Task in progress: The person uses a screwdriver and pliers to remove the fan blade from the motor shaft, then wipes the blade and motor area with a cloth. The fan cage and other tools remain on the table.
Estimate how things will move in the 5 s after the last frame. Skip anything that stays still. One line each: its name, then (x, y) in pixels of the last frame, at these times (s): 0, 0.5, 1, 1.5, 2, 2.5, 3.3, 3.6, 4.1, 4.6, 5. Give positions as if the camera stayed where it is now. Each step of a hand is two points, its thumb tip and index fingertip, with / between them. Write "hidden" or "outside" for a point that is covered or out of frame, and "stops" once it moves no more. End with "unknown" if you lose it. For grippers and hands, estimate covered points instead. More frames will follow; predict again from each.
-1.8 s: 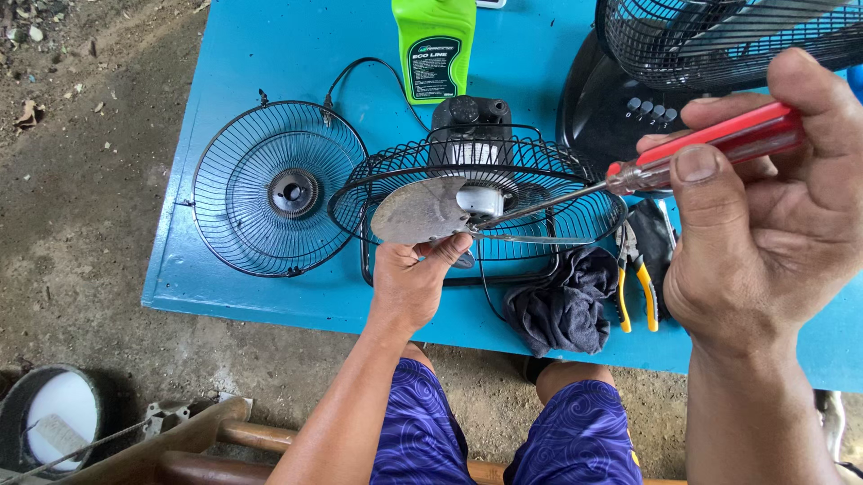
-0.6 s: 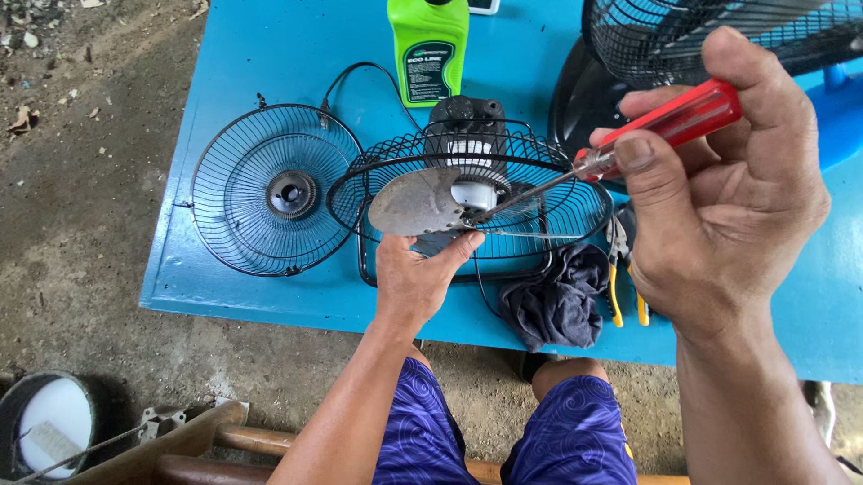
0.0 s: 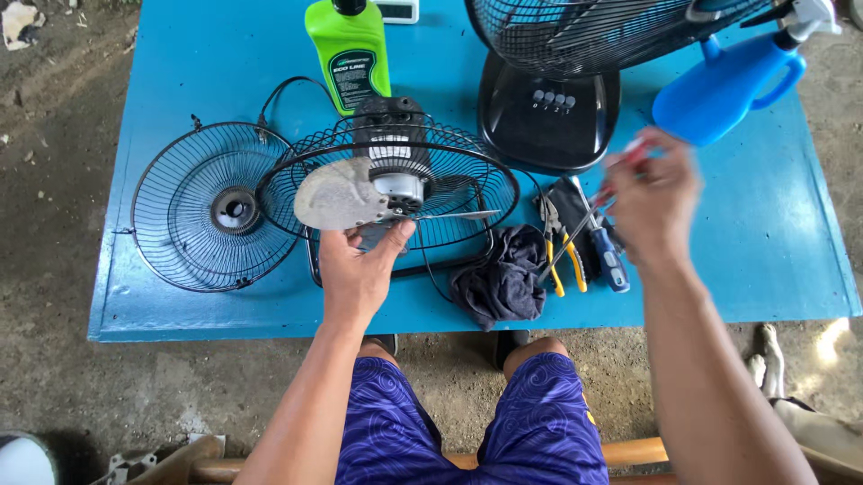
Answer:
red-handled screwdriver: (604, 197) (530, 228) (516, 227) stops
blue and white screwdriver: (599, 240) (599, 240) (606, 242) (604, 199) (542, 259) (426, 206) (384, 196) (378, 195) (367, 192) (367, 177) (395, 168)
left hand: (410, 225)/(378, 196) (409, 225)/(380, 199) (412, 224)/(381, 196) (412, 222)/(384, 193) (414, 223)/(389, 213) (414, 222)/(388, 211) (413, 224)/(394, 208) (417, 225)/(395, 210) (416, 224)/(392, 206) stops
right hand: (611, 155)/(639, 131) (521, 197)/(535, 162) (602, 258)/(617, 235) (600, 220)/(610, 195) (601, 245)/(649, 201) (537, 164)/(564, 115) (516, 143)/(538, 93) (511, 145)/(537, 93) (487, 152)/(537, 85) (485, 150)/(534, 95) (496, 153)/(548, 97)

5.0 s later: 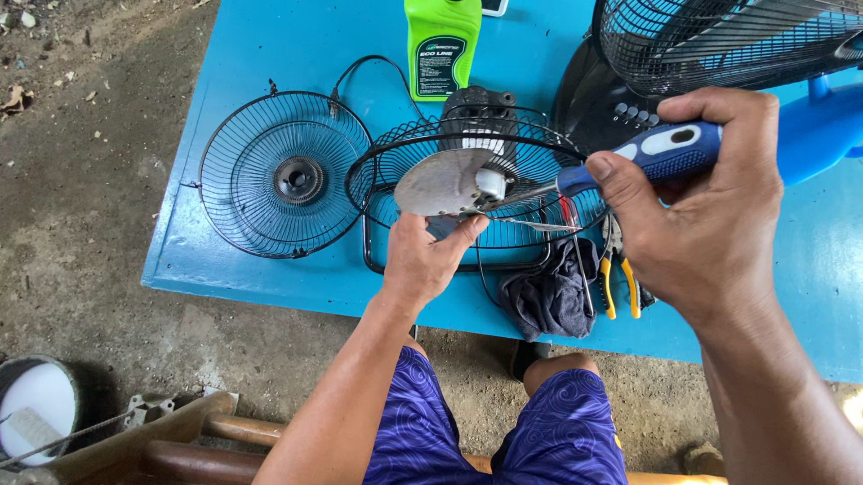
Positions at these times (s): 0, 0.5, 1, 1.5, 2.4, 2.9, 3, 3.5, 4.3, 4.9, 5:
blue and white screwdriver: (610, 164) (620, 178) (606, 187) (637, 173) (565, 125) (540, 129) (535, 125) (535, 123) (600, 142) (643, 215) (641, 203)
right hand: (604, 161)/(677, 110) (625, 186)/(700, 156) (615, 184)/(685, 151) (666, 219)/(735, 189) (585, 157)/(642, 92) (556, 152)/(609, 78) (548, 150)/(604, 70) (556, 157)/(629, 71) (661, 161)/(717, 84) (593, 228)/(612, 182) (593, 222)/(611, 177)

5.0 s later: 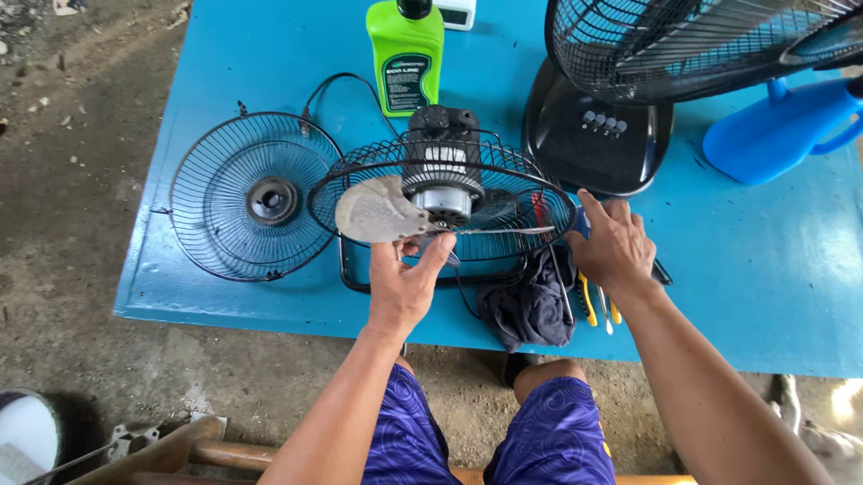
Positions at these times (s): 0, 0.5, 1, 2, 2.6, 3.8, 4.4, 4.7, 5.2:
red-handled screwdriver: (552, 251) (547, 239) (652, 143) (446, 124) (448, 136) (427, 137) (429, 125) (422, 141) (409, 129)
blue and white screwdriver: (588, 242) (551, 273) stops
left hand: (450, 241)/(423, 219) (453, 241)/(430, 218) (451, 238)/(432, 217) (458, 239)/(434, 214) (457, 237)/(437, 216) (452, 235)/(439, 212) (450, 235)/(442, 221) (453, 235)/(445, 223) (465, 244)/(454, 223)
right hand: (568, 232)/(584, 187) (539, 226)/(539, 211) (659, 154)/(713, 85) (475, 120)/outside (479, 131)/(510, 20) (460, 117)/(476, 44) (452, 118)/(476, 46) (520, 18)/(504, 55) outside/(479, 62)

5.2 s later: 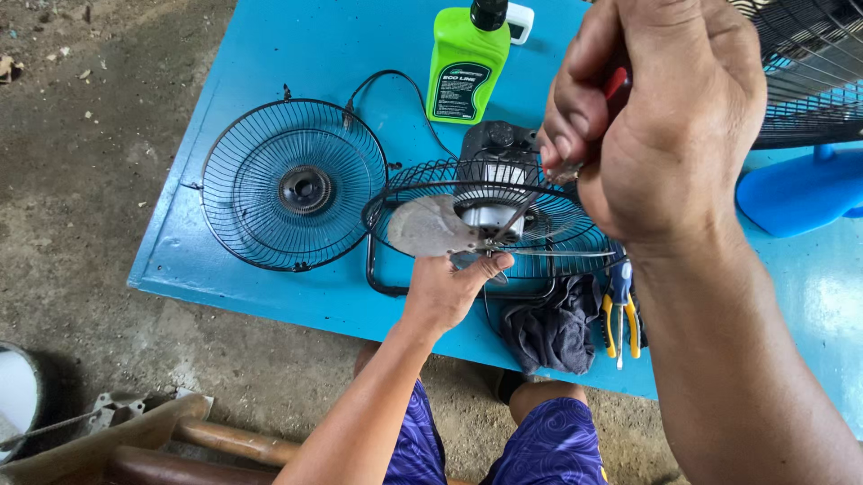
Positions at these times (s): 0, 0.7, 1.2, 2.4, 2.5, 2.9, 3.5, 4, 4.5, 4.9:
red-handled screwdriver: (564, 164) (552, 179) (546, 186) (597, 165) (656, 157) (820, 235) (738, 262) (701, 256) (725, 277) (741, 298)
left hand: (513, 262)/(499, 238) (506, 257)/(501, 233) (510, 260)/(503, 233) (516, 266)/(490, 234) (514, 264)/(495, 236) (517, 265)/(498, 240) (514, 262)/(500, 249) (518, 269)/(501, 250) (477, 278)/(443, 275) (557, 299)/(563, 309)
right hand: outside/(608, 92) (671, 24)/(635, 127) (660, 38)/(640, 150) (730, 43)/(680, 96) (787, 75)/(731, 124) outside outside/(835, 262) outside/(819, 256) outside/(862, 261) outside

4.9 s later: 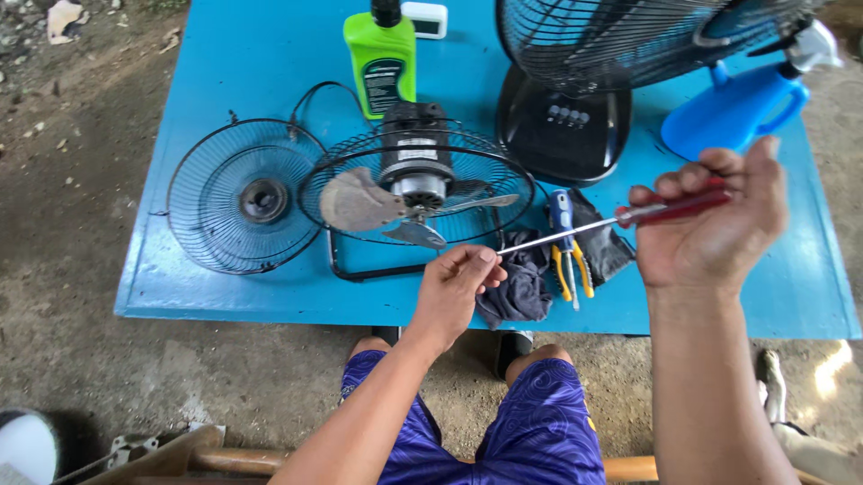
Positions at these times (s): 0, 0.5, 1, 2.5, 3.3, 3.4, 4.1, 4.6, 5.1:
red-handled screwdriver: (624, 217) (588, 219) (606, 232) (578, 243) hidden hidden hidden hidden hidden
blue and white screwdriver: (565, 236) (565, 236) (565, 236) (589, 200) (442, 159) (439, 157) (441, 174) (417, 159) (418, 152)
left hand: (489, 253)/(499, 264) (481, 250)/(490, 263) (479, 258)/(484, 268) (421, 240)/(392, 214) (442, 225)/(426, 210) (436, 221)/(429, 211) (439, 226)/(438, 212) (439, 226)/(437, 211) (434, 226)/(429, 198)
right hand: (761, 147)/(713, 165) (625, 194)/(632, 194) (638, 234)/(643, 242) (575, 189)/(606, 167) (450, 178)/(492, 96) (451, 182)/(491, 95) (473, 192)/(483, 116) (447, 126)/(455, 124) (452, 110)/(484, 112)

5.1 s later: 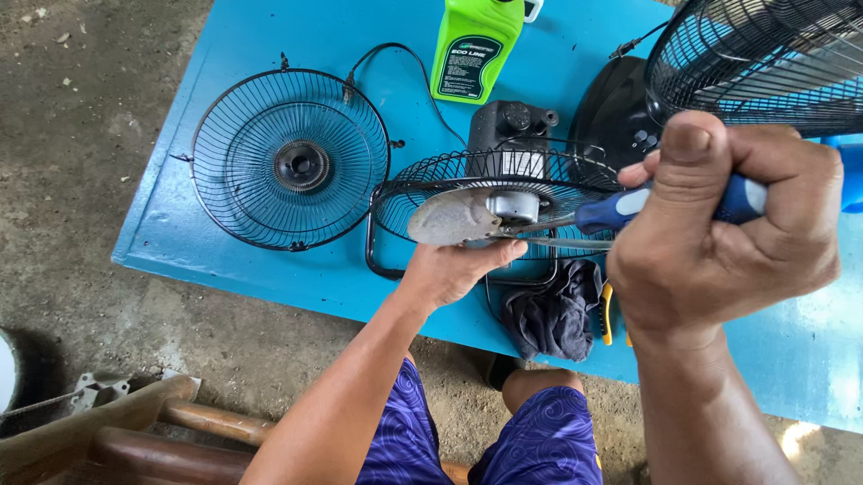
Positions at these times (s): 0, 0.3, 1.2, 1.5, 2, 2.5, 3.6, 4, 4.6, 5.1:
blue and white screwdriver: (631, 207) (620, 191) (618, 207) (620, 208) (631, 206) (630, 208) (625, 201) (629, 201) (632, 198) (647, 202)
left hand: (521, 251)/(515, 213) (523, 250)/(515, 218) (524, 252)/(518, 224) (526, 248)/(521, 217) (521, 249)/(517, 221) (520, 251)/(516, 221) (524, 252)/(514, 223) (524, 251)/(513, 235) (521, 247)/(513, 220) (522, 248)/(515, 222)
right hand: (688, 158)/(712, 163) (664, 143)/(691, 147) (675, 149)/(714, 147) (678, 158)/(719, 153) (676, 158)/(725, 155) (673, 158)/(729, 152) (668, 154)/(739, 139) (671, 154)/(745, 137) (661, 154)/(742, 121) (616, 212)/(743, 158)

